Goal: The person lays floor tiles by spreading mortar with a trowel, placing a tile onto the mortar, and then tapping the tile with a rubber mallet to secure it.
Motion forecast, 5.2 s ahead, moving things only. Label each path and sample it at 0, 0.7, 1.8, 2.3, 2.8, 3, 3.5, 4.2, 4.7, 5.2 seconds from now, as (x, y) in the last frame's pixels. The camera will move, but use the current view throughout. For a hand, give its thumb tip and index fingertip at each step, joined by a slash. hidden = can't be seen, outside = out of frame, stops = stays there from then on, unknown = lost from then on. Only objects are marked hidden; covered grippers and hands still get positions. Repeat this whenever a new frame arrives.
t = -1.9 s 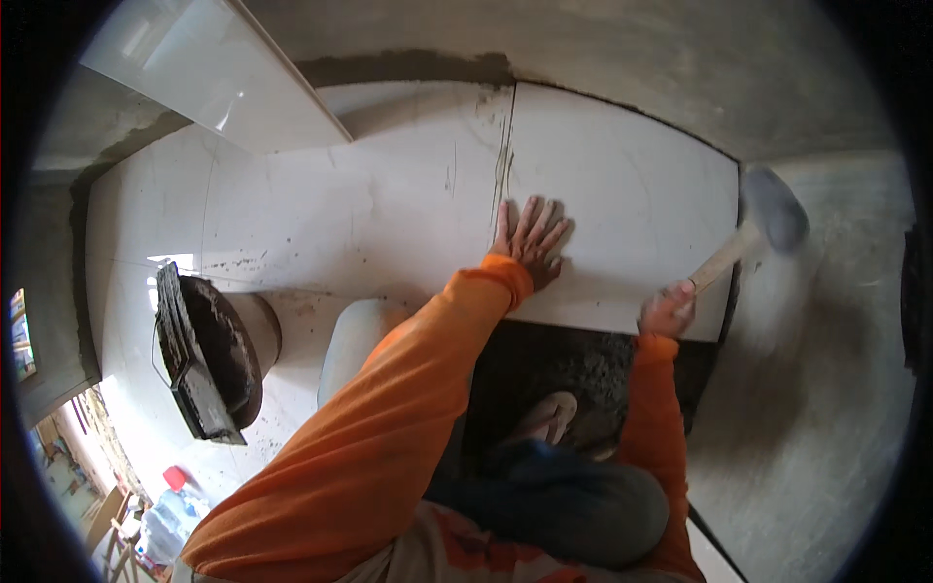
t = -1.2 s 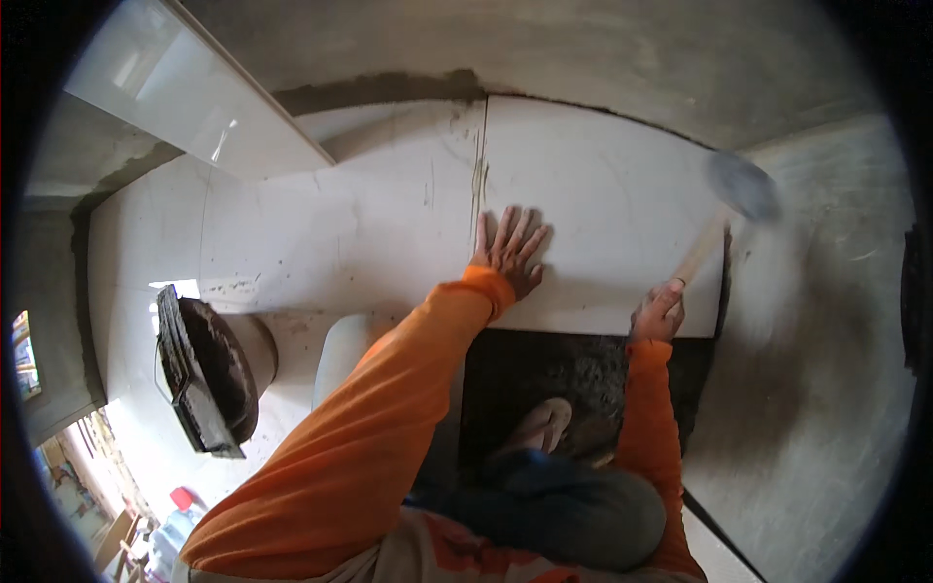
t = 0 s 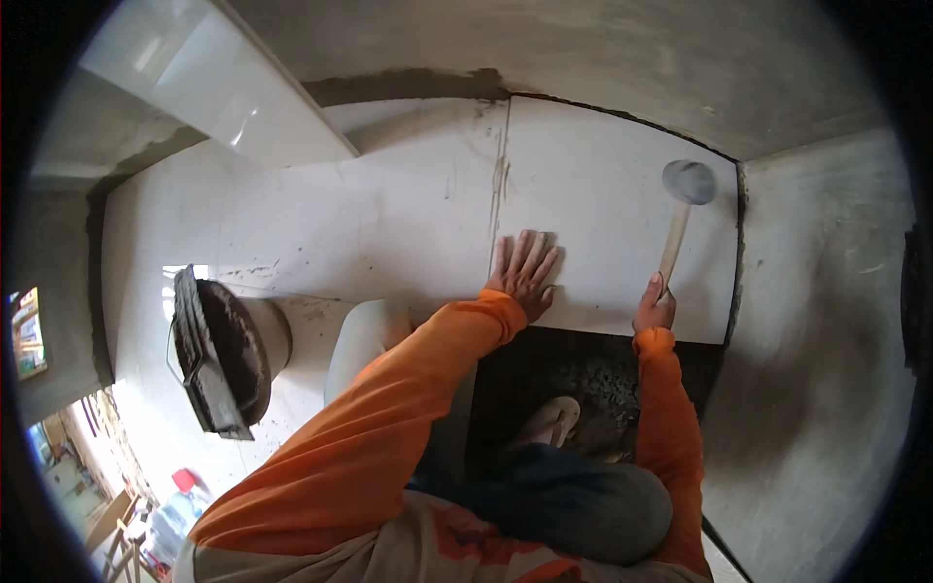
metal putty knife: hidden hidden hidden (564, 166) (526, 124) (530, 121) (516, 143) (540, 166) (514, 189) (507, 232)
left hand: (552, 289)/(557, 247) (459, 376)/(478, 341) (357, 233)/(347, 218) (384, 279)/(357, 249) (385, 284)/(359, 253) (386, 286)/(362, 254) (380, 288)/(353, 255) (391, 284)/(369, 250) (376, 284)/(352, 252) (382, 276)/(356, 245)
right hand: (652, 276)/(644, 293) (603, 452)/(584, 436) (561, 533)/(567, 528) (572, 215)/(582, 224) (515, 157)/(531, 155) (514, 161)/(532, 155) (501, 180)/(523, 173) (541, 236)/(544, 231) (521, 256)/(519, 247) (494, 289)/(506, 280)

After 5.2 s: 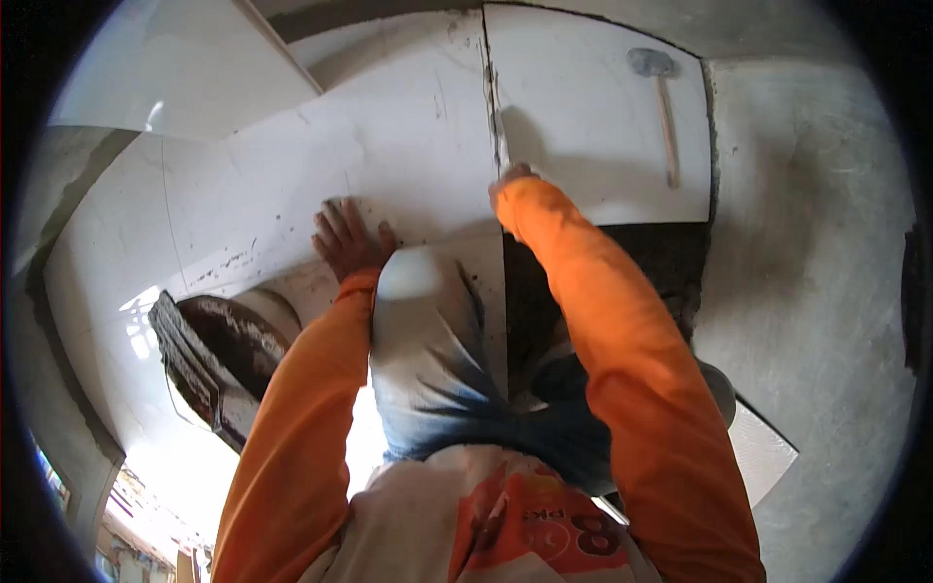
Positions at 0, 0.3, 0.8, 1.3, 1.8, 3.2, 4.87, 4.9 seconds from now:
metal putty knife: (501, 146) (511, 171) (512, 216) (514, 222) (521, 279) (638, 306) (716, 85) (716, 87)
left hand: (381, 220)/(346, 195) (389, 224)/(355, 198) (382, 219)/(347, 195) (390, 217)/(356, 191) (383, 213)/(351, 189) (490, 174)/(482, 140) (615, 260)/(610, 269) (610, 263)/(604, 274)
right hand: (501, 204)/(509, 193) (533, 243)/(530, 224) (508, 250)/(526, 240) (512, 267)/(529, 256) (514, 307)/(534, 295) (619, 336)/(628, 333) (716, 110)/(720, 111) (716, 109)/(720, 111)

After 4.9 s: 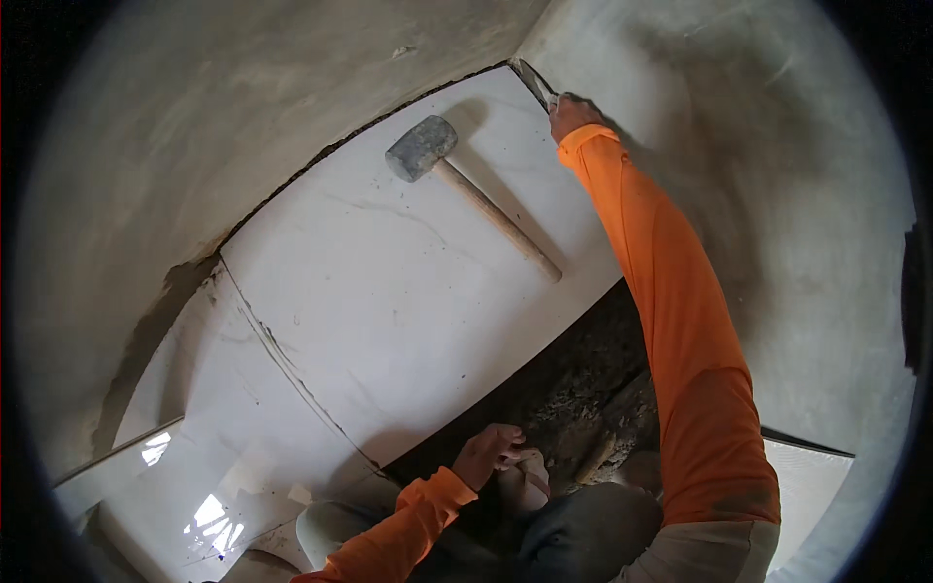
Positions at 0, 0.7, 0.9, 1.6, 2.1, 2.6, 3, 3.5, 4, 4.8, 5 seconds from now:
metal putty knife: (538, 85) (624, 220) (639, 258) (546, 123) (611, 203) (559, 135) (642, 294) (636, 290) (680, 344) (312, 201) (260, 230)
left hand: (507, 431)/(517, 431) (475, 413)/(492, 413) (484, 419)/(498, 417) (505, 443)/(505, 422) (501, 441)/(505, 425) (519, 482)/(527, 464) (557, 528)/(568, 513) (550, 359)/(535, 330) (608, 256)/(601, 232) (549, 466)/(553, 434) (550, 464)/(551, 427)
right hand: (556, 113)/(565, 109) (639, 263)/(642, 247) (647, 287)/(656, 271) (551, 163)/(560, 157) (620, 242)/(629, 228) (563, 177)/(571, 165) (636, 329)/(641, 309) (621, 335)/(639, 311) (661, 396)/(670, 379) (364, 188)/(359, 168) (303, 222)/(301, 204)

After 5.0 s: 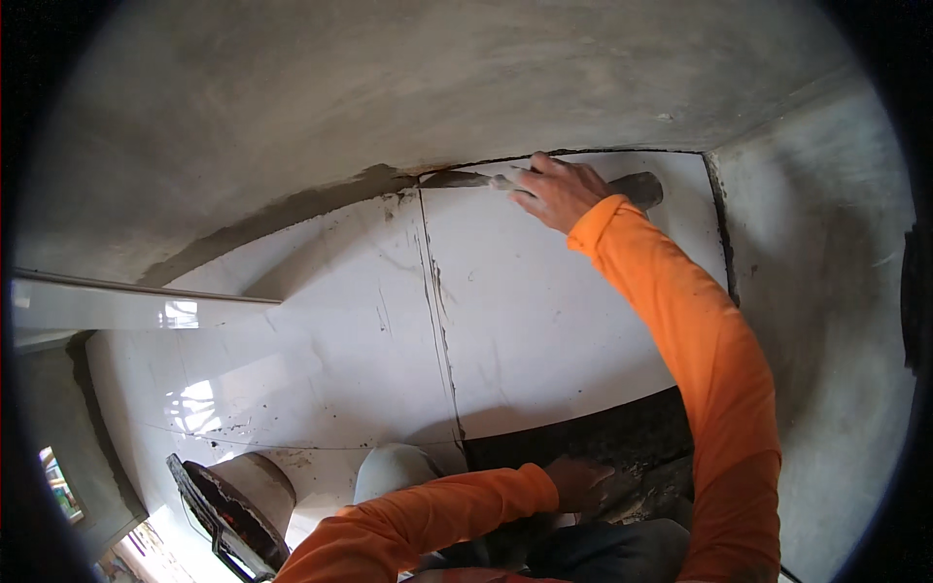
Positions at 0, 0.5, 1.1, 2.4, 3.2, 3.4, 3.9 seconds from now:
rubber mallet with wooden handle: (641, 207) (641, 207) (641, 207) (641, 207) (641, 207) (641, 207) (683, 241)
metal putty knife: (472, 181) (650, 167) (650, 153) (734, 183) (735, 250) (706, 390) hidden
left hand: (603, 494)/(614, 465) (613, 507)/(621, 478) (601, 495)/(606, 463) (610, 496)/(614, 462) (593, 563)/(591, 555) (580, 557)/(585, 565) (586, 226)/(580, 183)
right hand: (520, 197)/(521, 181) (686, 185)/(692, 171) (687, 170)/(692, 157) (750, 197)/(757, 191) (743, 283)/(753, 279) (698, 426)/(713, 422) (641, 270)/(650, 266)

